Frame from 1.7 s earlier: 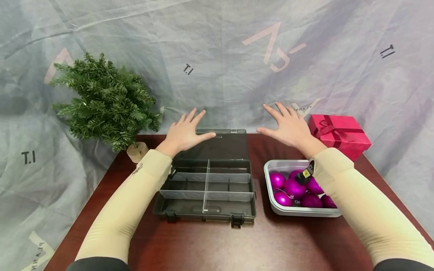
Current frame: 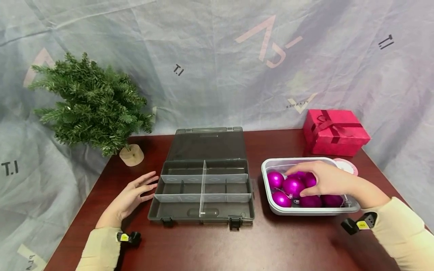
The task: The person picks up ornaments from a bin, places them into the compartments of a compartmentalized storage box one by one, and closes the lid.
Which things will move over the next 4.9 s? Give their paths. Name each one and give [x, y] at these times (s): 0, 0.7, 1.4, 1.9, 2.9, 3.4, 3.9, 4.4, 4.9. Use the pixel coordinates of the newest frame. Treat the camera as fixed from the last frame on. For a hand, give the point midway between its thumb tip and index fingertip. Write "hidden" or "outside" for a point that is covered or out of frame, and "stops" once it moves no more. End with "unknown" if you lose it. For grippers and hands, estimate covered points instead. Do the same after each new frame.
shiny magenta ball ornament: [293, 186] [293, 184] [273, 169] [225, 161] [185, 163] [184, 168] [182, 170] [172, 170] [172, 170]
right hand: [294, 186] [294, 184] [276, 168] [228, 161] [185, 162] [184, 166] [186, 168] [189, 164] [223, 164]

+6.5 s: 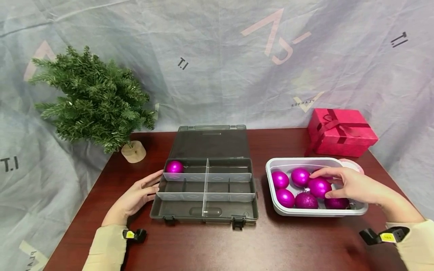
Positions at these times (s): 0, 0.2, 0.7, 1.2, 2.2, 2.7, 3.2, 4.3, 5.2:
shiny magenta ball ornament: [319, 187] [320, 187] [307, 168] [264, 156] [231, 163] [229, 166] [221, 167] stops
right hand: [318, 188] [318, 187] [309, 168] [268, 153] [232, 163] [231, 165] [237, 158] [281, 177] [283, 173]

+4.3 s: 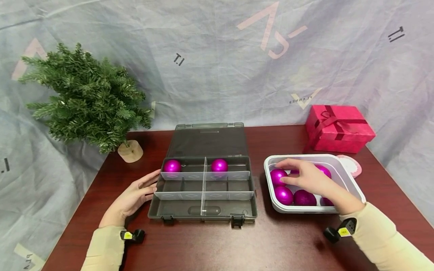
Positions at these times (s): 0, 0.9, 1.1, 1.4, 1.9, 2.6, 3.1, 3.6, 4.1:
shiny magenta ball ornament: [278, 177] [280, 171] [281, 167] [265, 163] [224, 160] [179, 169] [173, 181] [172, 183] [168, 185]
right hand: [280, 174] [282, 170] [283, 166] [269, 162] [227, 159] [180, 168] [173, 180] [173, 182] [178, 177]

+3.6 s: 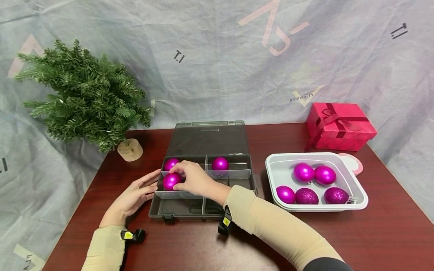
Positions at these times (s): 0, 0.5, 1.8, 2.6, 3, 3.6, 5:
shiny magenta ball ornament: [285, 195] [285, 195] [285, 195] [285, 194] [286, 190] [277, 175] [195, 175]
right hand: [174, 181] [178, 176] [286, 180] [284, 195] [286, 191] [280, 175] [195, 174]

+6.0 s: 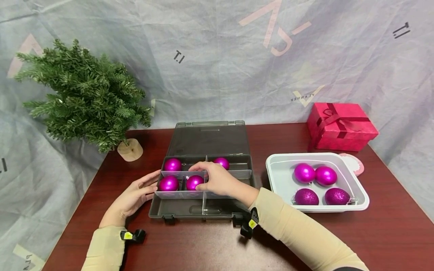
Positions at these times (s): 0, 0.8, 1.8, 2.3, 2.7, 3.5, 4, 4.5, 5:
shiny magenta ball ornament: [304, 173] [304, 173] [304, 173] [305, 173] [304, 174] [291, 164] [251, 170] [224, 173] [220, 179]
right hand: [195, 180] [223, 162] [308, 161] [306, 170] [306, 175] [297, 164] [256, 169] [227, 172] [223, 178]

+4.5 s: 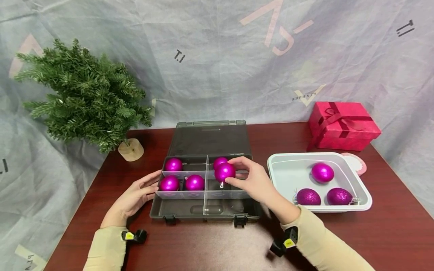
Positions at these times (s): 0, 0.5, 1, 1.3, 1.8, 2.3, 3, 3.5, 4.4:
shiny magenta ball ornament: [225, 173] [221, 179] [217, 184] stops
shiny magenta ball ornament: [323, 172] [323, 172] [323, 172] [323, 172] [323, 172] [323, 173] [321, 173] [315, 165] [244, 172]
right hand: [228, 172] [224, 178] [225, 179] [239, 169] [309, 152] [327, 158] [322, 169] [318, 162] [248, 171]

